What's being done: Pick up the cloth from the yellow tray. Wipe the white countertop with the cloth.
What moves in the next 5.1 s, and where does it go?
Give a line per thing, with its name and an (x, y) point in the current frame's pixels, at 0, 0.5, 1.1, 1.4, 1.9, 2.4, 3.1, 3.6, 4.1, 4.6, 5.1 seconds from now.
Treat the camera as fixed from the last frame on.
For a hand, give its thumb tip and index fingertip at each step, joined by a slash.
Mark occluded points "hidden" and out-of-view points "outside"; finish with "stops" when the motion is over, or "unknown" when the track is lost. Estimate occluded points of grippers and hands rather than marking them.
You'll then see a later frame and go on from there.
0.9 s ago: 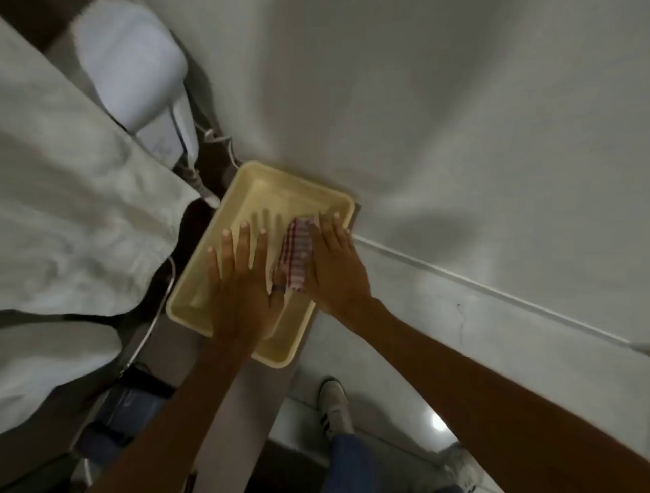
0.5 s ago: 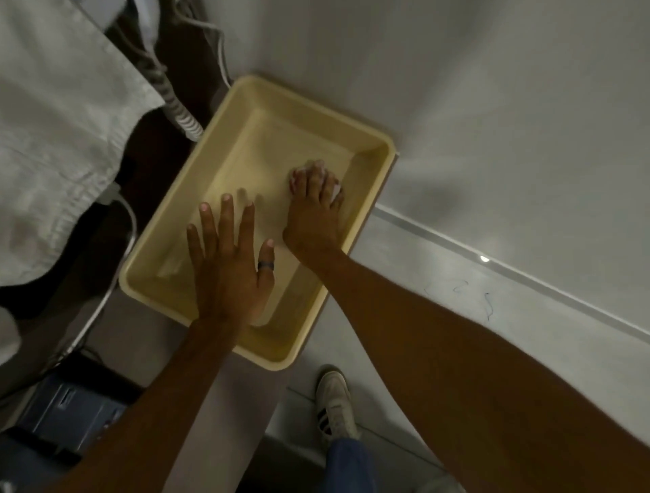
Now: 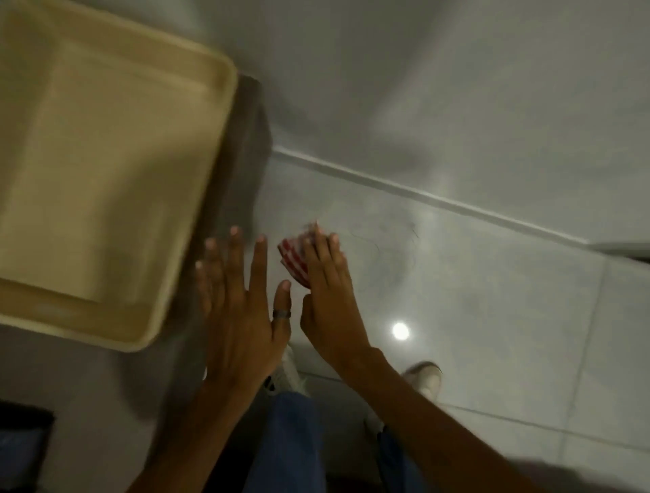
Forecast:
red and white checkered cloth: (303, 258) (411, 290) (422, 229) (408, 272) (415, 225) (379, 283) (363, 216) (356, 237) (368, 231) (357, 282) (397, 226)
left hand: (284, 282)/(252, 234) (347, 305)/(341, 277) (346, 268)/(340, 245) stops
right hand: (316, 290)/(312, 238) (407, 313)/(414, 280) (408, 232)/(422, 216) (392, 278)/(406, 260) (402, 230)/(415, 213) (364, 289)/(379, 272) (355, 225)/(362, 204) (348, 249)/(350, 228) (357, 240)/(366, 221) (351, 301)/(348, 279) (384, 227)/(400, 215)

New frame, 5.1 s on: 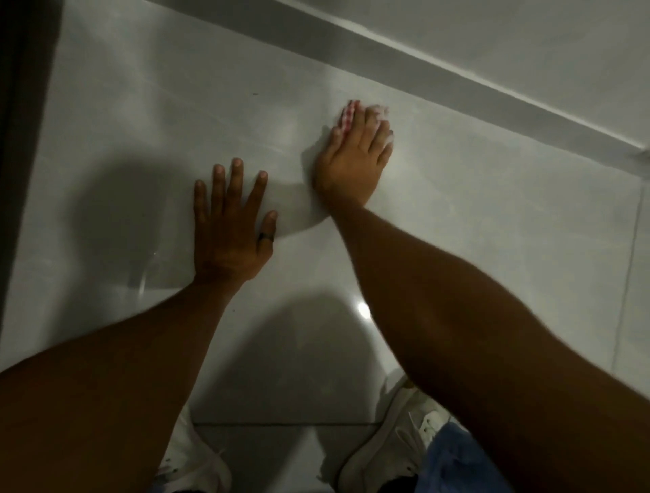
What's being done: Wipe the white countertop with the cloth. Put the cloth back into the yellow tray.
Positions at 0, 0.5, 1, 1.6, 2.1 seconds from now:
red and white checkered cloth: (363, 125) (343, 270) (402, 162) (288, 278) hidden
left hand: (270, 210)/(254, 167) (270, 212)/(258, 167) (268, 211)/(254, 169) (243, 209)/(262, 246) unknown
right hand: (338, 129)/(366, 107) (341, 298)/(330, 265) (387, 179)/(396, 144) (296, 260)/(273, 231) unknown

